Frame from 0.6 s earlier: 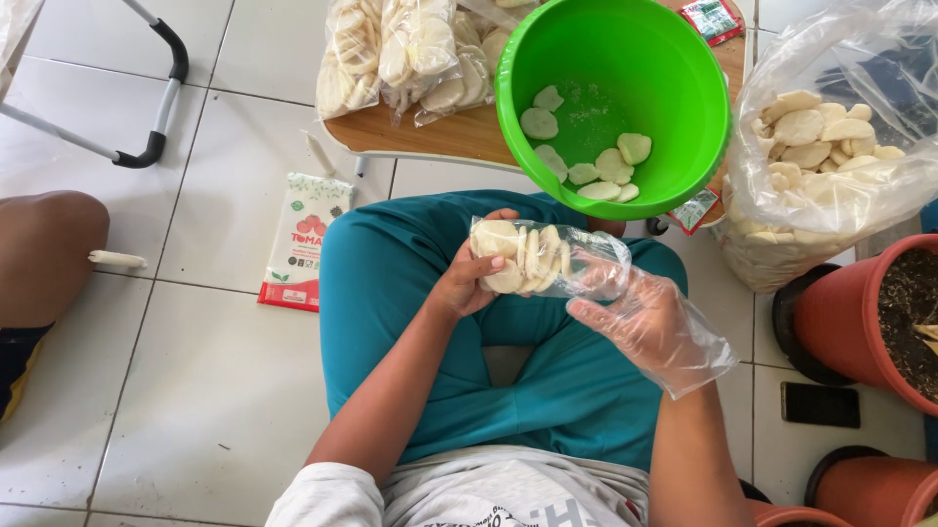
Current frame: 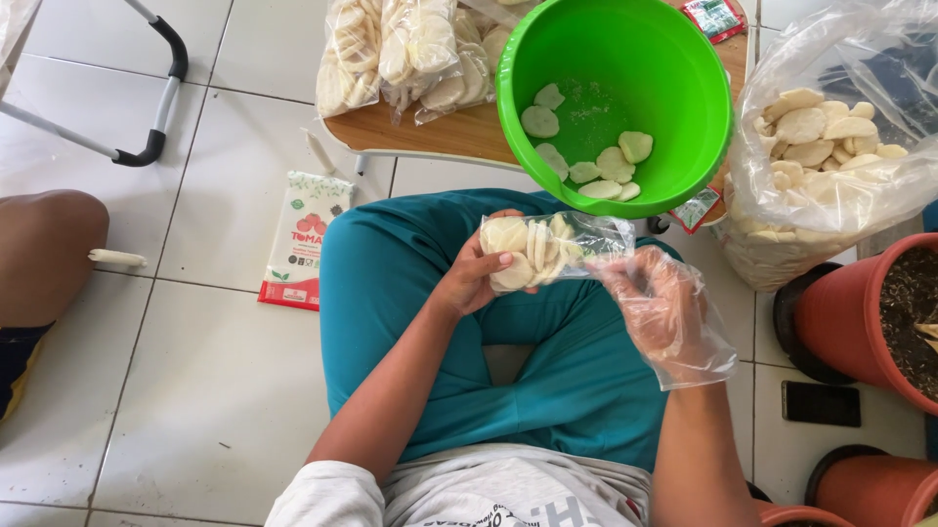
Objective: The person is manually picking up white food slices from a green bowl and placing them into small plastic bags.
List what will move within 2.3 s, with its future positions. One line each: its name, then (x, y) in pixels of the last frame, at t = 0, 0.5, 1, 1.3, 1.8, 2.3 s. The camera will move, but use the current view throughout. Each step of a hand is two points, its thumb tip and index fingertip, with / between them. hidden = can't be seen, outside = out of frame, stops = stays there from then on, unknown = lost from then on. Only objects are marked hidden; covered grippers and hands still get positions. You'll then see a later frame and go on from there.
small clear plastic bag of white slices: (545, 252) (540, 256) (547, 262) (549, 257) (542, 296) (546, 264)
left hand: (510, 256)/(519, 209) (513, 259)/(520, 210) (517, 264)/(525, 213) (518, 263)/(529, 213) (535, 258)/(570, 305) (506, 252)/(533, 212)
right hand: (596, 275)/(612, 277) (588, 284)/(582, 275) (564, 297)/(598, 276) (578, 277)/(618, 278) (597, 322)/(581, 293) (585, 154)/(588, 131)

